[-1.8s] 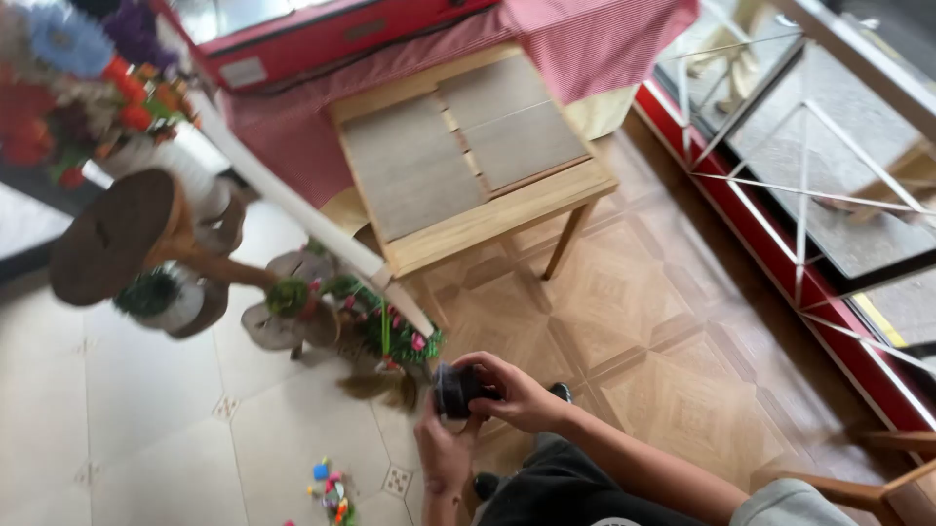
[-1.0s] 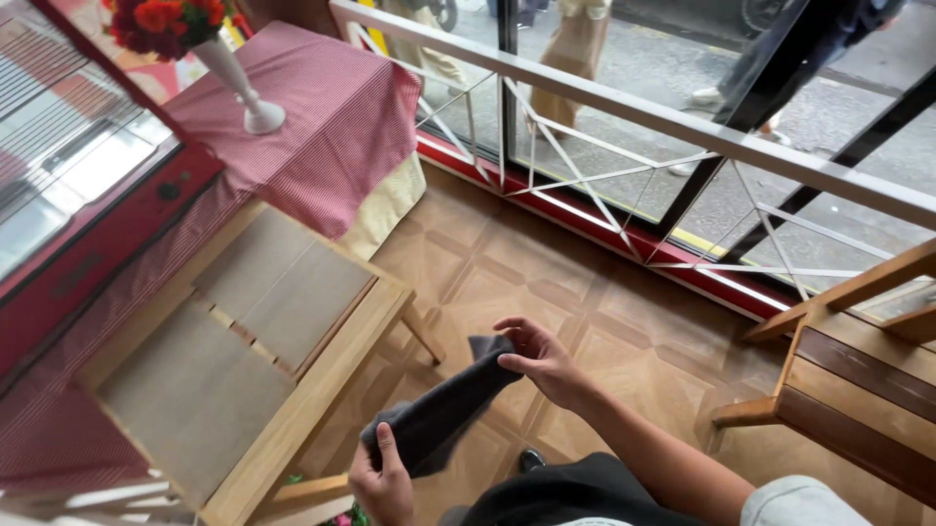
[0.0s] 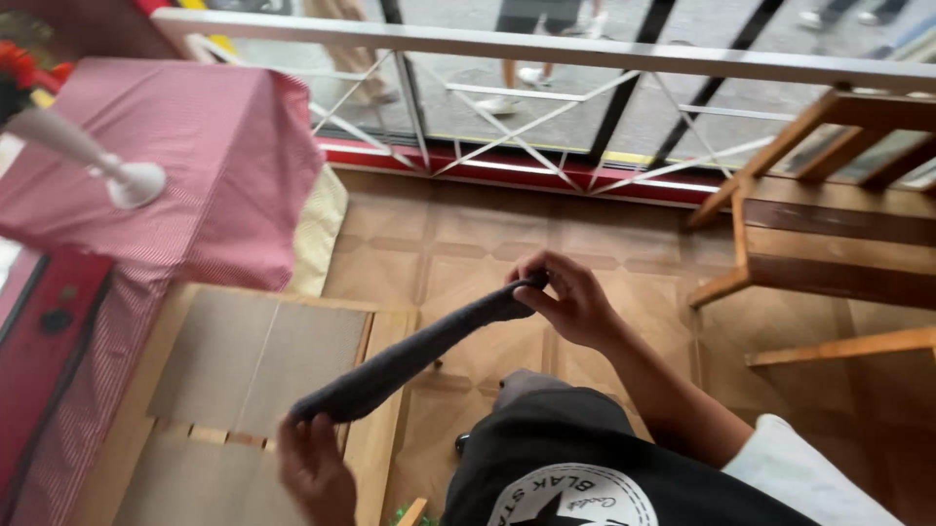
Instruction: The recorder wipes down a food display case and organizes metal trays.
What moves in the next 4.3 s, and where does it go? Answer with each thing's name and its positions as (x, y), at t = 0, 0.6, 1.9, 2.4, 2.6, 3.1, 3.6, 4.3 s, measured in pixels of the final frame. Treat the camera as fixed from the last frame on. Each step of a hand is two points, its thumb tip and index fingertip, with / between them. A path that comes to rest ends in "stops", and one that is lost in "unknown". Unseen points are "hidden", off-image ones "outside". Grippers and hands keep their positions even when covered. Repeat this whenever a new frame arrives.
dark gray cloth: (417, 351) (357, 358) (296, 378) (304, 373) (349, 382) (347, 385) (343, 385) (363, 328)
left hand: (321, 416)/(319, 402) (278, 417)/(258, 419) (274, 389)/(230, 380) (318, 409)/(308, 409) (371, 417)/(362, 408) (361, 408)/(330, 404) (367, 388)/(305, 381) (341, 332)/(327, 332)
right hand: (515, 294)/(523, 283) (454, 298)/(447, 286) (314, 345)/(297, 345) (358, 351)/(336, 352) (389, 355)/(375, 357) (370, 372)/(331, 365) (372, 380)/(359, 377) (375, 301)/(367, 314)

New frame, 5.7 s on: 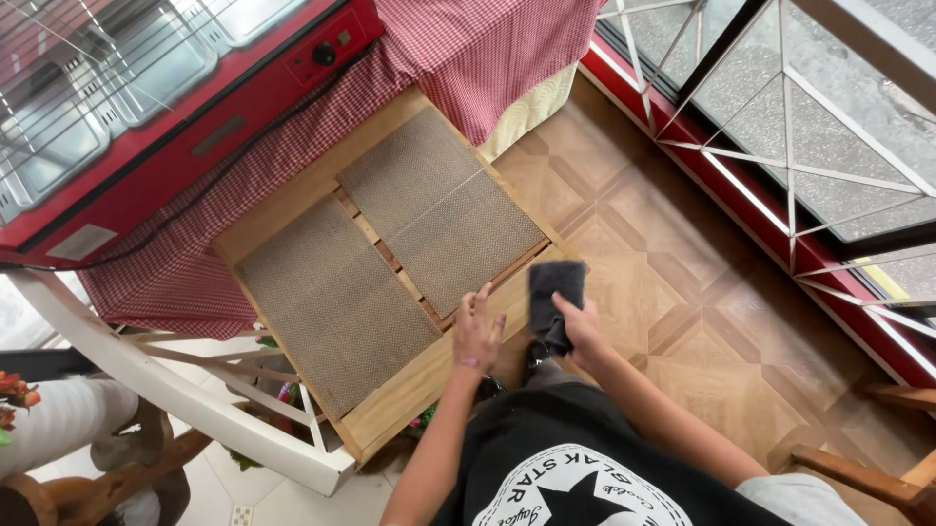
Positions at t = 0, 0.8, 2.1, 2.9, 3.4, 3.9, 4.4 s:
dark gray cloth: (554, 300) (551, 267) (449, 319) (399, 334) (342, 285) (361, 309) (339, 291)
woven beige placemat: (336, 304) (335, 294) (358, 332) (357, 317) stops
left hand: (502, 309)/(487, 283) (390, 362)/(381, 333) (398, 408)/(324, 393) (383, 361)/(343, 350) (383, 376)/(338, 352) (392, 358)/(350, 348) (394, 358)/(349, 347)
right hand: (554, 294)/(550, 295) (526, 304)/(533, 265) (439, 348)/(450, 307) (394, 368)/(362, 356) (339, 302)/(310, 284) (351, 343)/(330, 313) (322, 315)/(305, 287)

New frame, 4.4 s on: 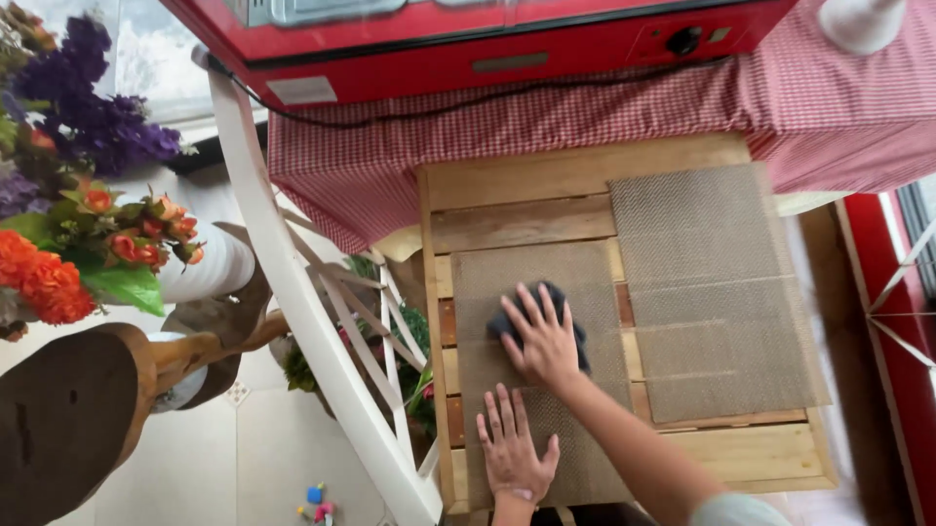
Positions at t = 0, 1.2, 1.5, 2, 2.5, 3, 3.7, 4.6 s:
dark gray cloth: (538, 324) (525, 313) (512, 394) (498, 330) (509, 374) (517, 376) (490, 438) (502, 474)
woven beige placemat: (538, 373) (538, 373) (538, 373) (538, 373) (543, 361) (544, 335) (534, 322) (546, 366)
left hand: (552, 436)/(509, 390) (553, 433)/(514, 395) (543, 438)/(501, 421) (526, 318)/(500, 286) (535, 379)/(525, 338) (531, 365)/(514, 323) (509, 443)/(457, 406) (519, 492)/(489, 446)
right hand: (504, 338)/(505, 297) (499, 326)/(499, 291) (563, 340)/(557, 317) (544, 318)/(549, 277) (545, 320)/(548, 281) (539, 324)/(539, 285) (535, 285)/(533, 249) (613, 376)/(606, 361)

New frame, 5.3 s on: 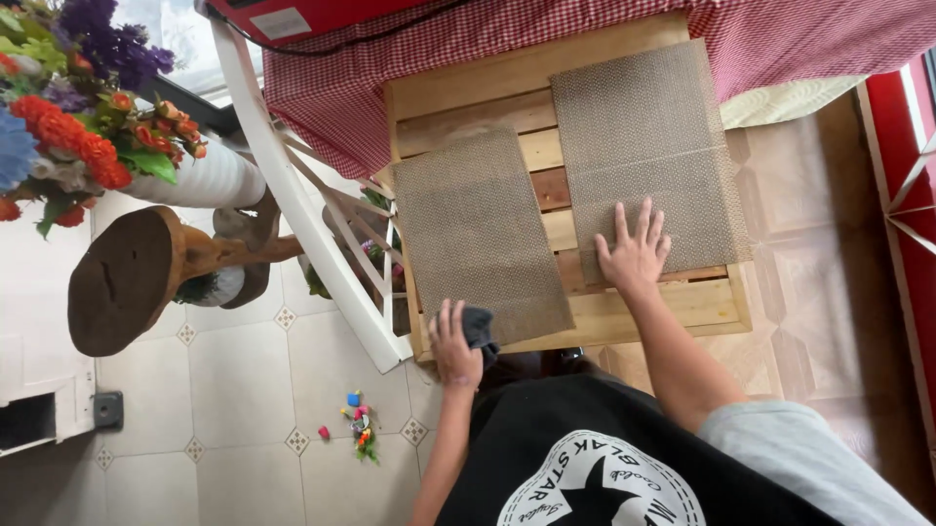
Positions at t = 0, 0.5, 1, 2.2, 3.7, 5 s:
dark gray cloth: (471, 333) (468, 302) (465, 303) outside outside (671, 142)
woven beige placemat: (480, 241) (481, 214) stops
woven beige placemat: (646, 161) (636, 184) (632, 187) (622, 198) stops
left hand: (467, 336)/(455, 301) (469, 306)/(471, 264) (461, 307)/(464, 265) outside outside (688, 133)/(662, 145)
right hand: (597, 234)/(622, 202) (588, 260)/(609, 225) (585, 257)/(606, 223) outside outside outside

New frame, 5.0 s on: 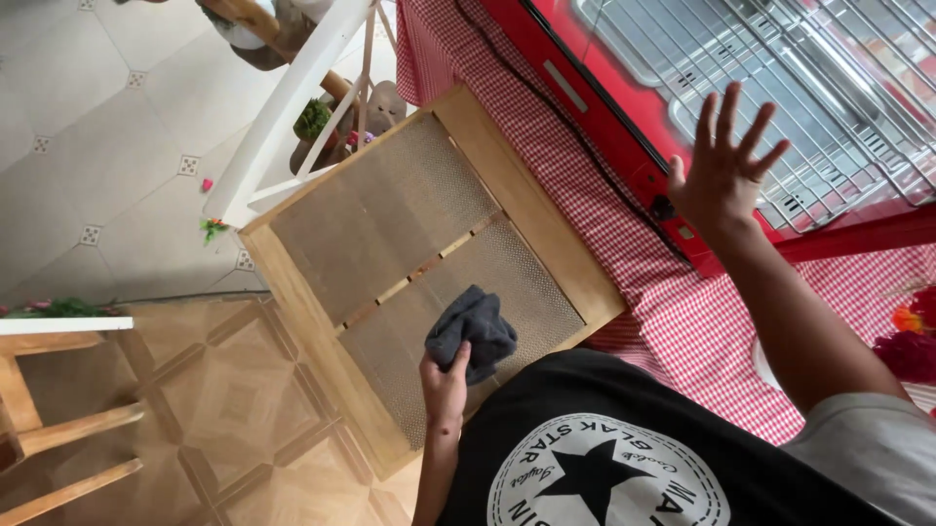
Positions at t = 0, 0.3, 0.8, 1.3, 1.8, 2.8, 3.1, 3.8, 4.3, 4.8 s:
dark gray cloth: (471, 333) (480, 326) (480, 316) (479, 305) (479, 311) (497, 317) (511, 313) (498, 311) (502, 316) (493, 318)
sliding glass door: (797, 124) (750, 83) (647, 13) outside (587, 8) stops
rectangular metal tray: (782, 158) (782, 158) (782, 158) (782, 158) (782, 158) (782, 158) (782, 158) (782, 158) (782, 158) (769, 122)
left hand: (464, 341)/(456, 327) (473, 335)/(466, 322) (476, 326)/(465, 316) (478, 315)/(466, 307) (473, 320)/(460, 309) (492, 324)/(480, 308) (505, 318)/(495, 305) (492, 317)/(484, 303) (496, 321)/(485, 307) (489, 323)/(479, 312)
right hand: (666, 163)/(711, 93) (636, 123)/(674, 58) (573, 52)/outside (535, 17)/outside (703, 76)/(689, 73) (845, 80)/(820, 51) (839, 84)/(818, 55) (720, 162)/(731, 131) (665, 172)/(677, 151) (710, 159)/(706, 157)

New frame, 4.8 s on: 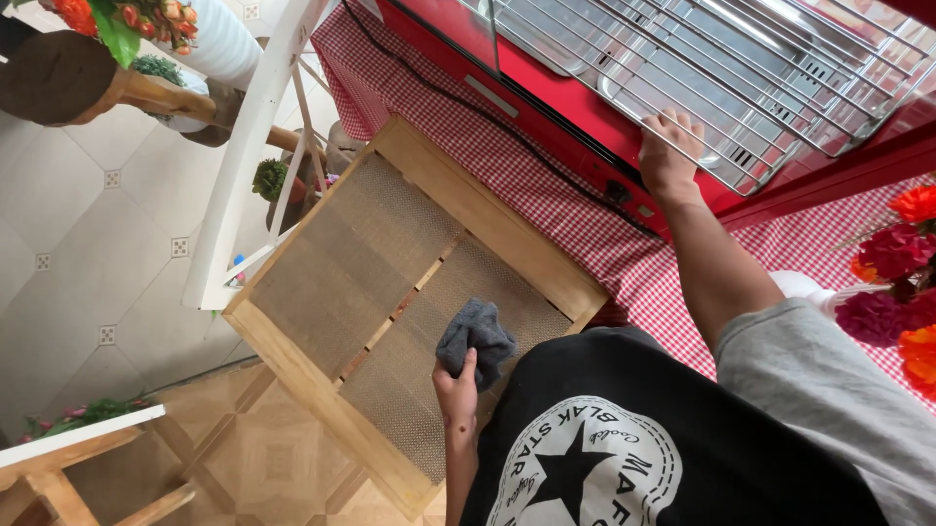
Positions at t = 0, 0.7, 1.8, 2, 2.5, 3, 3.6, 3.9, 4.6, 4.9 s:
dark gray cloth: (475, 342) (479, 343) (483, 341) (487, 340) (475, 364) (444, 398) (441, 458) (444, 451) (458, 415) (462, 406)
rectangular metal tray: (695, 85) (695, 93) (665, 116) (665, 116) (633, 139) (484, 271) (411, 317) (402, 311) stops
rectangular metal tray: (559, 29) (559, 29) (559, 29) (559, 29) (559, 29) (559, 29) (559, 29) (559, 29) outside outside
left hand: (471, 349)/(461, 339) (475, 348)/(465, 339) (480, 348)/(468, 338) (483, 348)/(471, 336) (472, 369)/(459, 359) (442, 401)/(429, 393) (439, 464)/(424, 459) (442, 456)/(431, 452) (459, 420)/(436, 428) (463, 412)/(439, 412)
right hand: (650, 132)/(646, 131) (634, 137)/(636, 132) (586, 205)/(585, 216) (634, 181)/(602, 197) (622, 218)/(603, 224) (550, 315)/(548, 328) (466, 331)/(464, 334) (472, 304)/(481, 311) (562, 71)/(560, 66) (568, 69)/(563, 62)

